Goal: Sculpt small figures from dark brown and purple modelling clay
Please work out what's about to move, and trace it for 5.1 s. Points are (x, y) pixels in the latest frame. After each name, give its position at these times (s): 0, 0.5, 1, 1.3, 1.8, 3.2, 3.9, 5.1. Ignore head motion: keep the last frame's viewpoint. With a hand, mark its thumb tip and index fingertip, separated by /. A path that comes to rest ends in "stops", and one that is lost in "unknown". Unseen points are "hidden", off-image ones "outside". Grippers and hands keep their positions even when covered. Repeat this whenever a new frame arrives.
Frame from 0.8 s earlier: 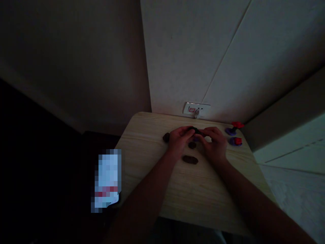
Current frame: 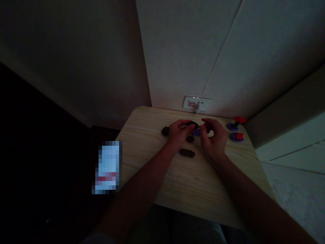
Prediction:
right hand: (200, 127)/(199, 121) (122, 160)/(112, 149) (184, 128)/(180, 119) (199, 126)/(198, 121) (197, 128)/(198, 125) (194, 131)/(195, 123) (195, 128)/(192, 125) (202, 128)/(198, 123)

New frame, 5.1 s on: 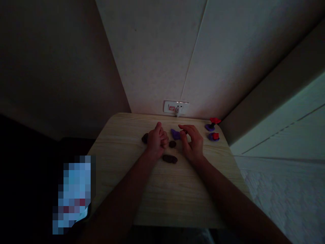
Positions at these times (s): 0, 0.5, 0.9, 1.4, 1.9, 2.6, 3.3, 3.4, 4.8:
blackish clay lump: hidden (164, 136) hidden hidden hidden hidden (158, 134) stops
left hand: (162, 121)/(161, 135) (170, 129)/(172, 124) (158, 119)/(160, 136) (163, 119)/(161, 139) (175, 131)/(166, 147) (174, 129)/(164, 146) (155, 121)/(162, 124) (156, 121)/(163, 123) (156, 122)/(159, 127)
right hand: (182, 132)/(178, 127) (185, 130)/(180, 128) (185, 130)/(179, 129) (166, 127)/(166, 127) (148, 136)/(151, 135) (154, 128)/(158, 131) (165, 131)/(165, 129) (165, 132)/(165, 130) (186, 132)/(185, 132)

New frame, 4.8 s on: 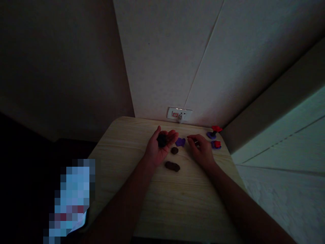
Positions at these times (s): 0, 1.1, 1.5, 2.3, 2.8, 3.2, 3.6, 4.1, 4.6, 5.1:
left hand: (160, 128)/(164, 133) (167, 129)/(170, 136) (160, 128)/(162, 133) (138, 124)/(142, 123) (143, 124)/(144, 139) (149, 126)/(146, 140) (149, 126)/(145, 139) (140, 117)/(145, 122) (144, 122)/(147, 141) (150, 129)/(148, 142)
right hand: (189, 139)/(187, 138) (172, 148)/(172, 150) (188, 142)/(189, 143) (184, 145)/(182, 148) (189, 140)/(186, 143) (180, 141)/(182, 137) (183, 141)/(184, 140) (184, 139)/(184, 135) (187, 137)/(186, 136) (188, 137)/(187, 136)

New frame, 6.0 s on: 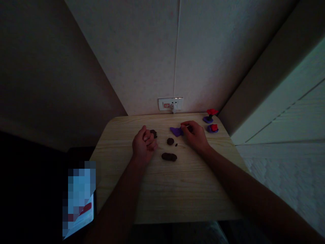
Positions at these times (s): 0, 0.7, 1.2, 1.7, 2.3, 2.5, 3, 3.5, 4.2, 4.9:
blackish clay lump: hidden (152, 138) (149, 139) hidden hidden hidden hidden hidden hidden (165, 149)
purple clay piece: (176, 131) (176, 131) (176, 131) (175, 131) (169, 131) (170, 135) (171, 140) (175, 137) (180, 133) (181, 133)
left hand: (147, 126)/(145, 139) (148, 127)/(156, 127) (152, 131)/(154, 130) (148, 125)/(147, 139) (171, 137)/(170, 137) (171, 136)/(173, 142) (172, 137)/(169, 148) (162, 129)/(162, 146) (163, 141)/(167, 138) (156, 133)/(161, 135)
right hand: (182, 126)/(181, 126) (184, 126)/(182, 125) (181, 127)/(183, 124) (179, 129)/(181, 126) (172, 134)/(171, 130) (173, 136)/(173, 135) (172, 137)/(173, 144) (175, 132)/(177, 142) (180, 127)/(183, 137) (180, 127)/(182, 137)

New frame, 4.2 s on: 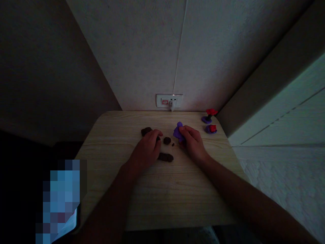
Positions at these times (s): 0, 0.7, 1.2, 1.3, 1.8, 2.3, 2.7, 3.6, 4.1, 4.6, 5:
purple clay piece: (179, 132) (179, 133) (178, 132) (178, 132) (178, 134) (176, 135) (172, 137) (171, 143) stops
left hand: (159, 140)/(163, 137) (153, 131)/(157, 133) (120, 126)/(120, 122) (125, 135)/(122, 130) (139, 139)/(140, 140) (149, 138)/(150, 140) (175, 132)/(173, 132) (157, 123)/(159, 132) (172, 138)/(176, 135) (170, 138)/(173, 137) (172, 134)/(171, 133)
right hand: (179, 126)/(181, 137) (179, 126)/(180, 137) (178, 127)/(179, 137) (177, 127)/(179, 137) (177, 128)/(179, 138) (174, 131)/(176, 139) (172, 137)/(173, 142) (178, 135)/(179, 138) (174, 136)/(176, 137) (170, 140)/(173, 140) (173, 140)/(175, 140)

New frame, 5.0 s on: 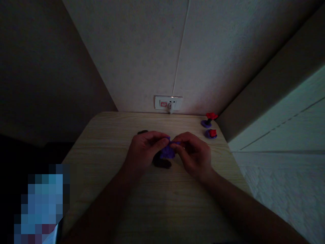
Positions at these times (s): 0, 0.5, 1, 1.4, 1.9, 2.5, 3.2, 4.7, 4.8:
purple clay piece: (168, 149) (168, 149) (170, 143) (169, 144) (172, 142) (172, 143) (171, 140) (170, 139) (168, 139)
left hand: (170, 140)/(169, 138) (171, 142)/(169, 140) (170, 141)/(166, 136) (170, 142)/(169, 138) (172, 143)/(170, 138) (175, 148)/(170, 142) (171, 141)/(166, 138) stops
right hand: (172, 146)/(174, 146) (169, 151)/(173, 145) (172, 145)/(180, 136) (169, 148)/(170, 141) (172, 141)/(173, 138) (173, 150)/(175, 148) (175, 143)/(177, 126) (171, 147)/(168, 138) (171, 147)/(167, 140)

